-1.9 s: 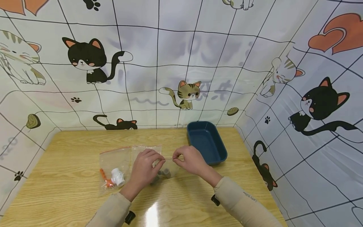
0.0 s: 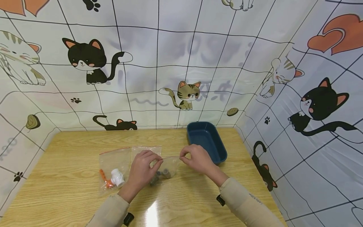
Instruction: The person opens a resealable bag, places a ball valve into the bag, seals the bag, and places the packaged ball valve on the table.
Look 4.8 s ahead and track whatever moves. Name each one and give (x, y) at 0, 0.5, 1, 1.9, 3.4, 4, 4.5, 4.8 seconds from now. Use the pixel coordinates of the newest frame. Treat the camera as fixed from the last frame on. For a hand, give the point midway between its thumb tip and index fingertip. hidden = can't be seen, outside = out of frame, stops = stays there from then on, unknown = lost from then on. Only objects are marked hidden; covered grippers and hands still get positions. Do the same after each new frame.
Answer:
clear resealable bag with blue-handled ball valve: (166, 168) (166, 168) (166, 168) (166, 168) (165, 168) (166, 166) (171, 168) (174, 166)
left hand: (164, 162) (161, 161) (162, 161) (161, 163) (158, 161) (157, 161) (152, 159) (146, 160)
right hand: (183, 159) (183, 159) (163, 160) (170, 161) (177, 162) (171, 165) (176, 163) (180, 162)

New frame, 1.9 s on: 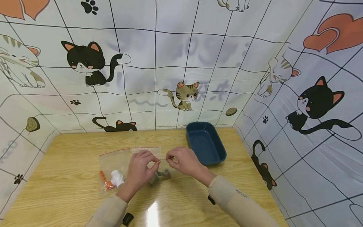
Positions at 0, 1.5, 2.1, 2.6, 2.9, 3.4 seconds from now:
clear resealable bag with blue-handled ball valve: (165, 168) (164, 168) (166, 167) (170, 168) (174, 167) hidden
left hand: (161, 163) (157, 161) (157, 161) (151, 160) (145, 161) unknown
right hand: (169, 161) (176, 162) (171, 166) (175, 163) (179, 162) unknown

